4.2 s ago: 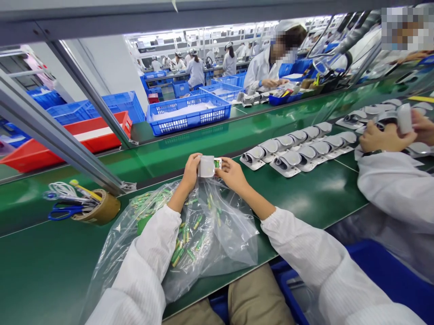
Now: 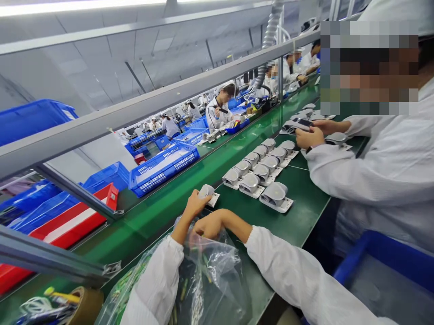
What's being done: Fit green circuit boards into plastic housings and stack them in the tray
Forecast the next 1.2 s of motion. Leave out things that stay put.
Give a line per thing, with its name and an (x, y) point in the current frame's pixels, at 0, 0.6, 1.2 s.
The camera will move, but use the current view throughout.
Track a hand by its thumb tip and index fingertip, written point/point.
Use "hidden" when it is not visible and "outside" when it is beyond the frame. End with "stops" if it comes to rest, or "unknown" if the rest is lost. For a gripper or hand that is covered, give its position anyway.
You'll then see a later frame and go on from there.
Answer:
white plastic housing: (208, 194) (190, 208) (191, 207)
left hand: (209, 198)/(202, 197) (185, 208)/(183, 205) (189, 208)/(182, 205)
right hand: (200, 260)/(195, 249) (190, 205)/(192, 201) (191, 210)/(195, 210)

